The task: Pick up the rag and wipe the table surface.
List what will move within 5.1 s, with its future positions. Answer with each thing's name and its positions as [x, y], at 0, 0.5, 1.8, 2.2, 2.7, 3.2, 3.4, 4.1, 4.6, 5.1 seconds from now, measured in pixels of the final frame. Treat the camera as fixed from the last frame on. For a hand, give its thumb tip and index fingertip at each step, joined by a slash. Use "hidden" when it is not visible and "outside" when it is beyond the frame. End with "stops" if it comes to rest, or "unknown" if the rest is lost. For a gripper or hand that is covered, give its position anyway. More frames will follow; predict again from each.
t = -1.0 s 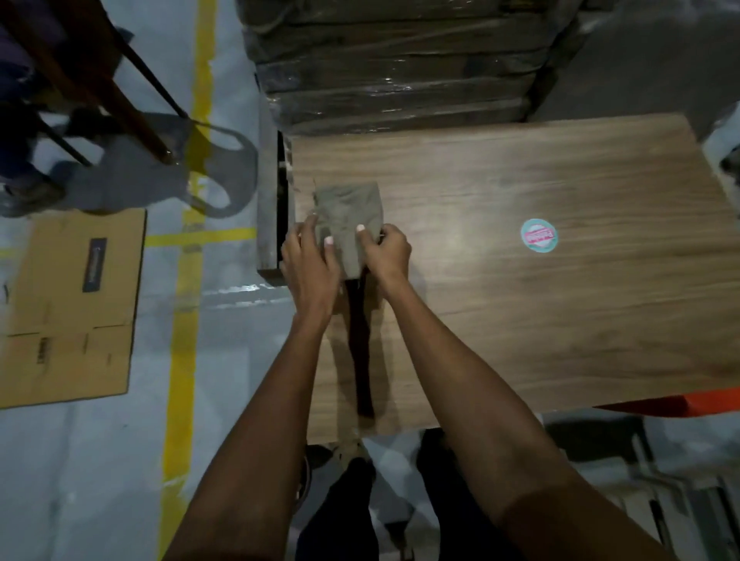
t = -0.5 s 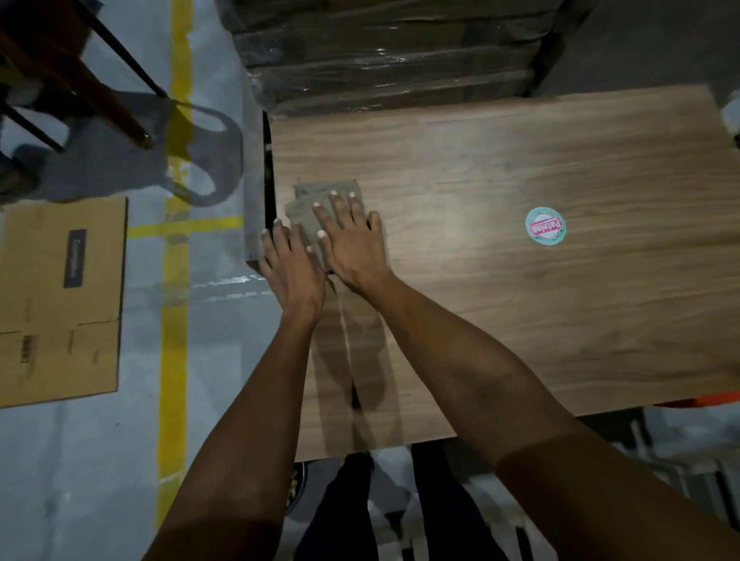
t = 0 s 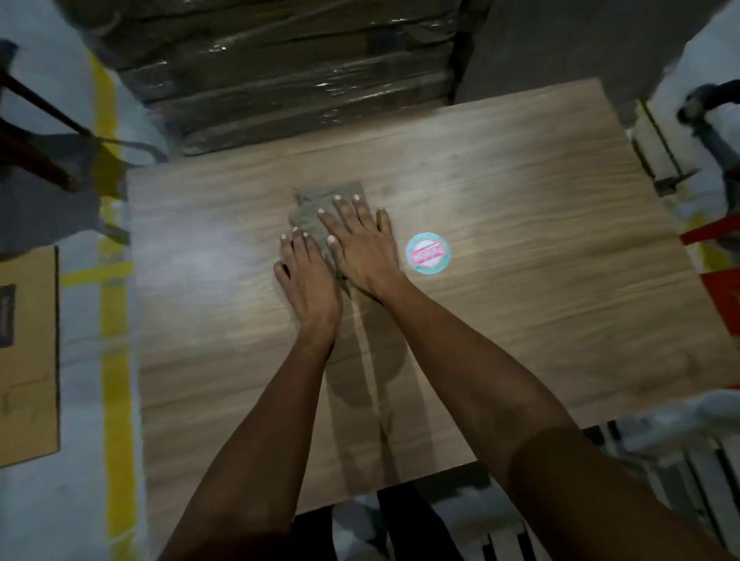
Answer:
folded grey-green rag: [332, 223] [486, 190] [326, 180] [177, 199] [189, 192] [339, 157] [409, 139] [594, 109] [584, 130] [492, 217]
left hand: [315, 261]/[303, 238] [473, 225]/[460, 210] [324, 205]/[308, 192] [160, 232]/[151, 215] [203, 233]/[174, 197] [344, 190]/[329, 162] [413, 170]/[401, 144] [589, 139]/[586, 108] [548, 150]/[545, 127] [477, 220]/[473, 206]
right hand: [335, 240]/[329, 216] [494, 202]/[482, 178] [340, 199]/[330, 176] [184, 228]/[172, 203] [191, 211]/[184, 180] [346, 174]/[333, 147] [418, 154]/[404, 128] [598, 120]/[592, 97] [609, 139]/[596, 121] [518, 210]/[540, 220]

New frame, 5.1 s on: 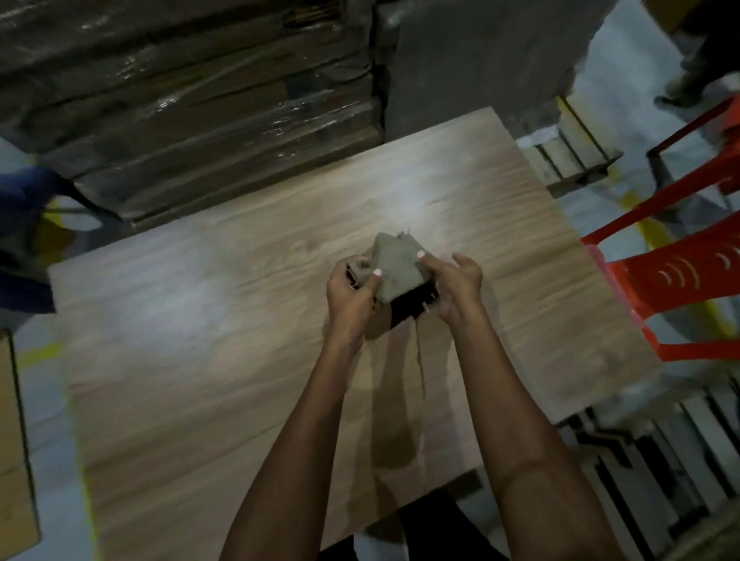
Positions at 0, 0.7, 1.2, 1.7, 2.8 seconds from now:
folded grey-green rag: [397, 267] [432, 449] [642, 410] [704, 340] [591, 301]
left hand: [379, 276]/[371, 265] [398, 452]/[389, 389] [626, 396]/[584, 369] [688, 311]/[677, 322] [574, 316]/[565, 311]
right hand: [419, 257]/[448, 257] [444, 468]/[451, 442] [657, 437]/[669, 411] [697, 352]/[709, 351] [588, 321]/[581, 323]

